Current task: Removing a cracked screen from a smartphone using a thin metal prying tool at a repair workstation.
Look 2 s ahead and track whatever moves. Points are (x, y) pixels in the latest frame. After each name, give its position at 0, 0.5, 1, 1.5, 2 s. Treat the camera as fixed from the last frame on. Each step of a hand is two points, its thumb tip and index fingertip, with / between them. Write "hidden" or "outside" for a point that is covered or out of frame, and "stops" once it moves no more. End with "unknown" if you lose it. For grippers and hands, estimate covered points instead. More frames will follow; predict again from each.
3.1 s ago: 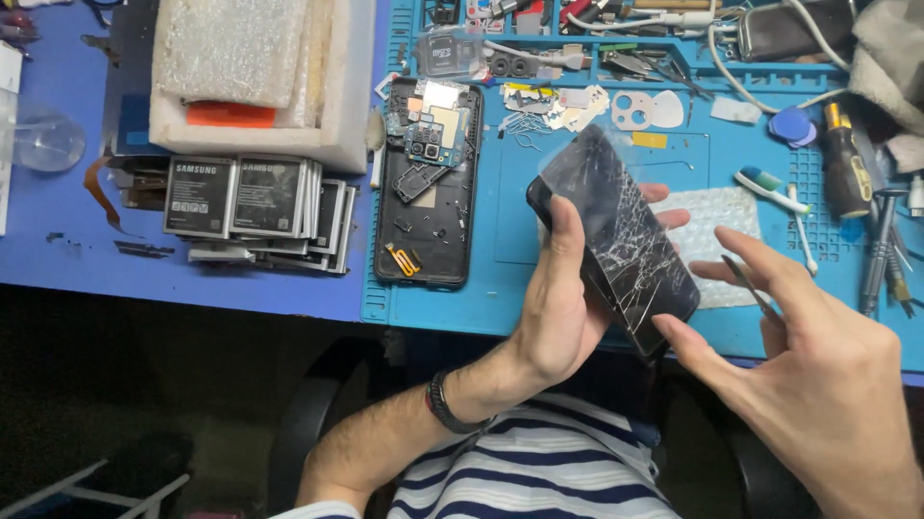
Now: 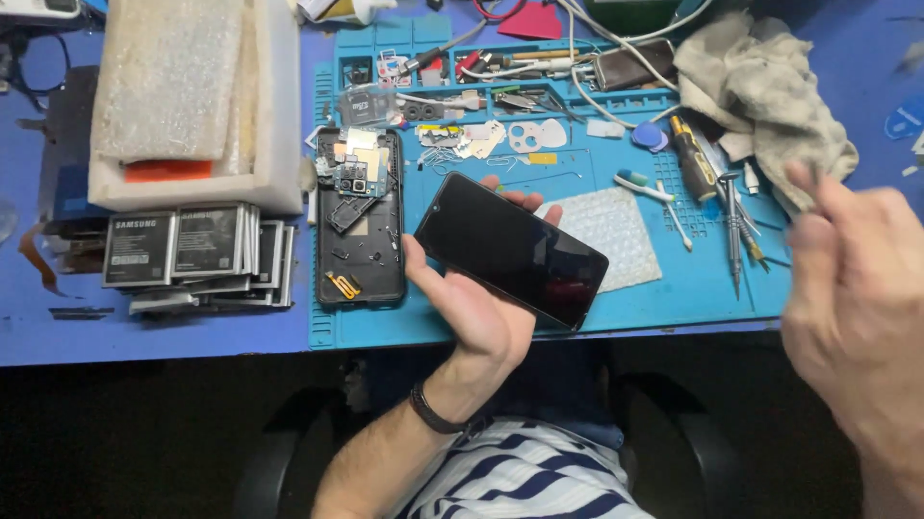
black smartphone: (511, 251) (517, 249) (524, 250) (580, 256) (524, 200)
thin metal prying tool: (813, 187) (741, 195) (670, 202) (670, 202) hidden
left hand: (404, 238)/(497, 188) (414, 240)/(489, 181) (421, 245)/(486, 177) (470, 305)/(391, 220) (377, 342)/(284, 263)
right hand: (813, 230)/(789, 182) (678, 181)/(664, 163) (577, 323)/(587, 216) (645, 302)/(644, 209) (613, 274)/(617, 162)

